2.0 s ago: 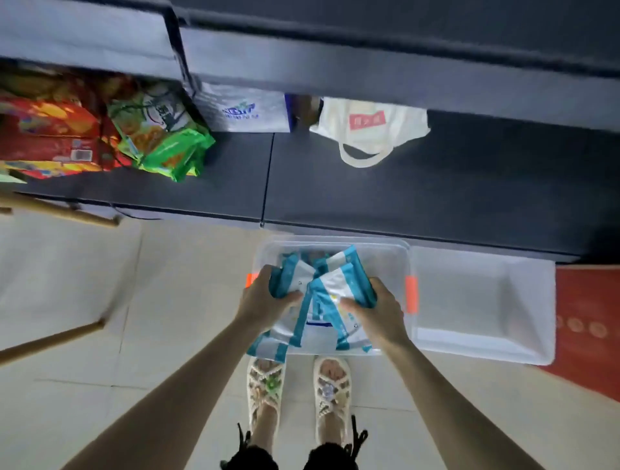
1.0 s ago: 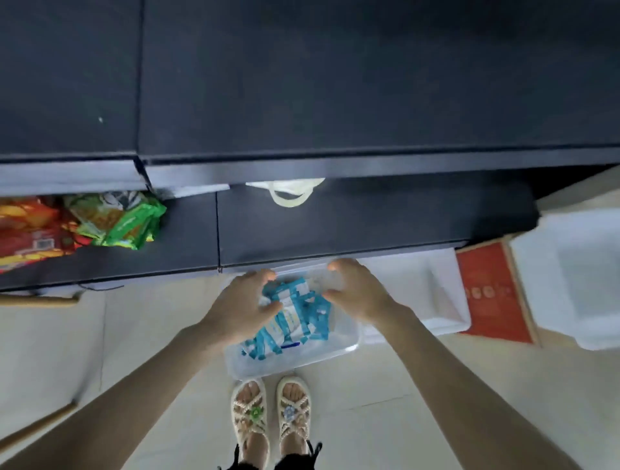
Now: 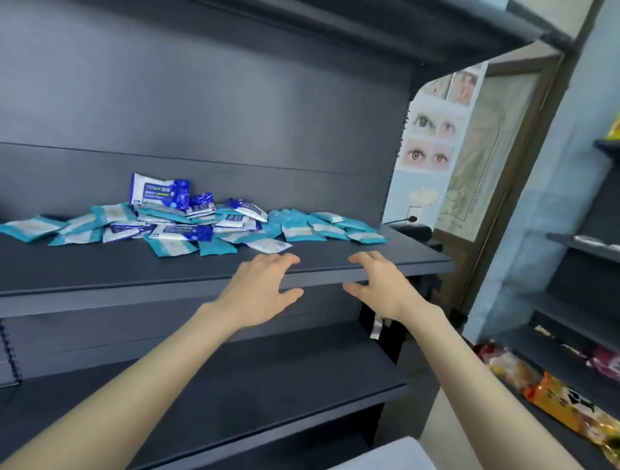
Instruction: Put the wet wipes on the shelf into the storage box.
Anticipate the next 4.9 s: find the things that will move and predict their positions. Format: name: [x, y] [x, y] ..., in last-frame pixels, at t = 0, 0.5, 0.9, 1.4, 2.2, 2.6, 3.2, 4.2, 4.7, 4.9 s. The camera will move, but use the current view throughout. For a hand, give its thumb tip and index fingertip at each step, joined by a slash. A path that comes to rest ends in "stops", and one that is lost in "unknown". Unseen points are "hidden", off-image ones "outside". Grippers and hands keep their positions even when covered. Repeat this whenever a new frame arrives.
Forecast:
bunch of teal and white wipe packs: [300, 230] [300, 230] [300, 230] [319, 235] [300, 224] [307, 226] [317, 227] [283, 300] outside outside
bunch of teal and white wipe packs: [360, 234] [360, 234] [360, 234] [358, 237] [332, 218] [338, 216] [351, 220] [337, 275] outside outside
left hand: [305, 284]/[302, 253] [347, 241]/[338, 230] [338, 228]/[324, 216] [336, 236]/[316, 225] [308, 215]/[284, 213] [312, 222]/[302, 215] [324, 227]/[304, 216] [278, 279]/[263, 284] outside outside
right hand: [344, 282]/[348, 256] [371, 239]/[374, 229] [364, 233]/[361, 227] [356, 238]/[359, 232] [328, 212]/[331, 214] [335, 212]/[339, 211] [346, 215]/[351, 215] [325, 258]/[323, 254] [92, 469]/[108, 446] outside

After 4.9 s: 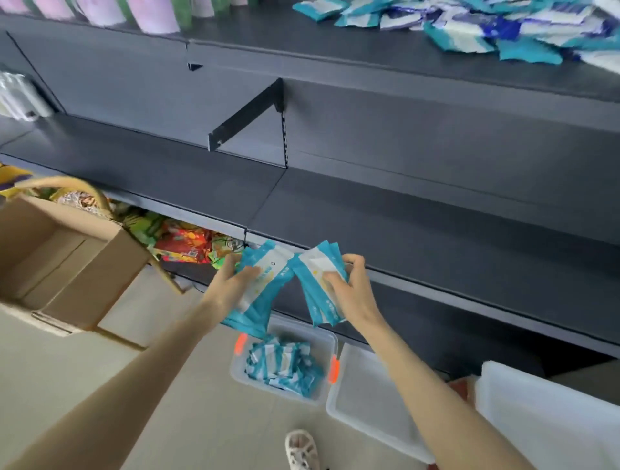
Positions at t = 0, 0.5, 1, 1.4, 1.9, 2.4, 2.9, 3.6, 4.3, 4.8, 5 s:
bunch of teal and white wipe packs: [259, 286] [259, 318] [267, 352] [271, 347] [262, 315] hidden hidden hidden hidden hidden hidden
bunch of teal and white wipe packs: [322, 282] [288, 312] [288, 348] [290, 348] [276, 318] hidden hidden hidden hidden hidden hidden
left hand: [256, 267]/[253, 263] [262, 307]/[260, 301] [270, 346]/[272, 337] [270, 343]/[272, 337] [278, 297]/[285, 282] [355, 162]/[373, 127] [481, 35]/[471, 4] outside outside outside outside
right hand: [325, 272]/[335, 260] [290, 308]/[295, 307] [290, 344]/[295, 342] [289, 352]/[298, 342] [299, 304]/[308, 295] [411, 165]/[428, 138] [556, 16]/outside outside outside outside outside

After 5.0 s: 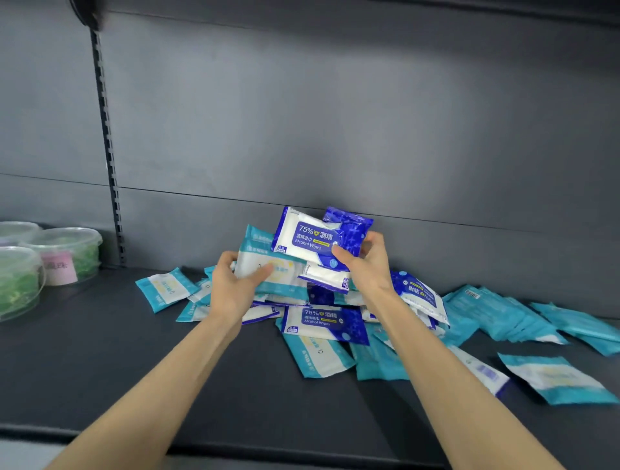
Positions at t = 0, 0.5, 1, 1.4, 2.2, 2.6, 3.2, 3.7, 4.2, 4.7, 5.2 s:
bunch of teal and white wipe packs: [270, 268] [160, 422] outside outside outside outside stops
bunch of blue alcohol wipe packs: [321, 244] [307, 412] outside outside outside outside stops
bunch of blue alcohol wipe packs: [420, 300] [420, 300] [420, 300] [420, 300] [420, 300] [420, 300] [420, 300] [420, 300] [420, 300] [387, 298] [383, 307]
left hand: [271, 263]/[254, 258] [158, 405]/[146, 388] outside outside outside outside outside [174, 459]/[188, 396] [321, 315]/[301, 284] [333, 302]/[324, 314] [330, 344]/[300, 286]
right hand: [332, 245]/[353, 235] [336, 370]/[347, 356] outside outside outside outside outside [282, 445]/[301, 389] [378, 319]/[388, 293] [388, 292]/[379, 280] [371, 302]/[405, 288]

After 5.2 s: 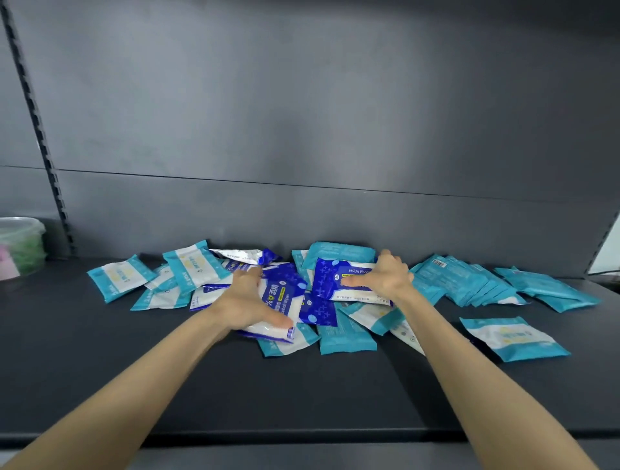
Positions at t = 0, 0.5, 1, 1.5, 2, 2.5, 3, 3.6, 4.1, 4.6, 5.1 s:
bunch of blue alcohol wipe packs: [279, 305] [300, 309] [282, 301] [280, 313] outside outside outside outside outside stops
bunch of blue alcohol wipe packs: [351, 281] [360, 285] [370, 303] [409, 314] outside outside outside outside outside stops
left hand: [293, 321]/[263, 266] [307, 331]/[272, 288] [298, 315]/[284, 304] [294, 318]/[284, 301] outside outside outside outside outside outside outside/[183, 429]
right hand: [337, 277]/[373, 261] [345, 280]/[389, 244] [361, 290]/[389, 264] [398, 300]/[449, 260] outside/[322, 443] outside outside outside outside outside outside/[297, 414]

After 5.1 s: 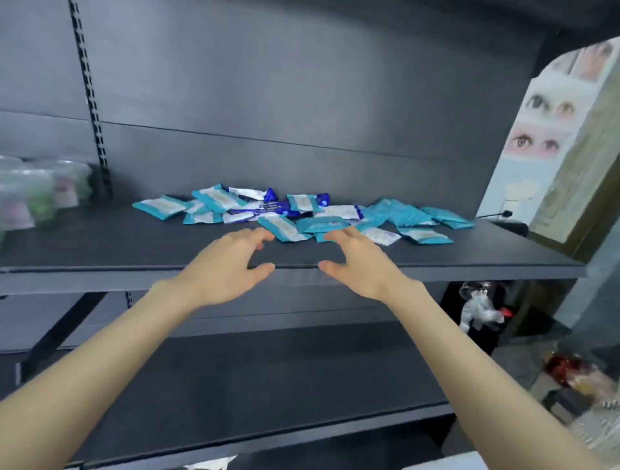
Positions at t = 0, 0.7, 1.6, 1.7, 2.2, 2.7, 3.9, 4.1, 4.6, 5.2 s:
bunch of teal wipe packs: [320, 225] [334, 224] [352, 222] [353, 220] [357, 196] [341, 198] outside outside outside outside
bunch of teal wipe packs: [366, 219] [375, 215] [376, 210] [378, 208] [400, 187] [398, 178] outside outside outside outside
left hand: [275, 263]/[275, 233] [345, 230]/[327, 214] [362, 225]/[339, 212] [359, 221]/[341, 214] [354, 193]/[345, 190] [350, 190]/[331, 182] outside outside outside outside
right hand: [319, 260]/[322, 233] [367, 221]/[369, 207] [360, 213]/[365, 210] [360, 213]/[366, 210] [390, 188]/[402, 174] [384, 187]/[390, 167] outside outside outside outside

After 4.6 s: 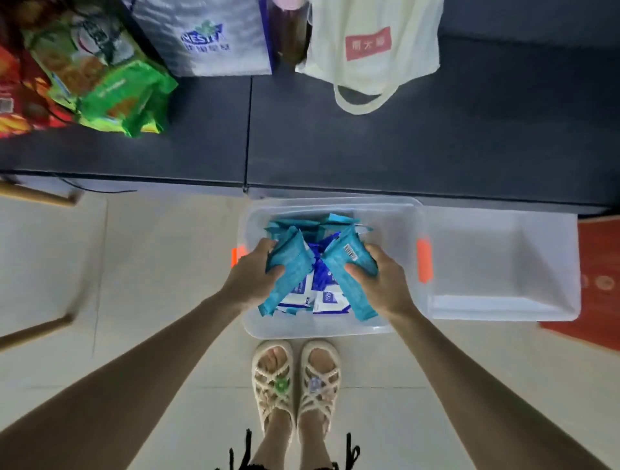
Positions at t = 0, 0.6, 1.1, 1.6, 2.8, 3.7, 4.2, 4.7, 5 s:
bunch of teal wipe packs: [286, 269] [299, 258] [447, 309] hidden hidden hidden hidden hidden hidden
bunch of teal wipe packs: [352, 271] [342, 260] [467, 295] hidden hidden hidden hidden hidden hidden
left hand: [280, 261]/[277, 245] [295, 258]/[287, 243] [440, 234]/[439, 130] unknown
right hand: [345, 263]/[353, 252] [340, 254]/[352, 232] [522, 233]/[516, 170] unknown

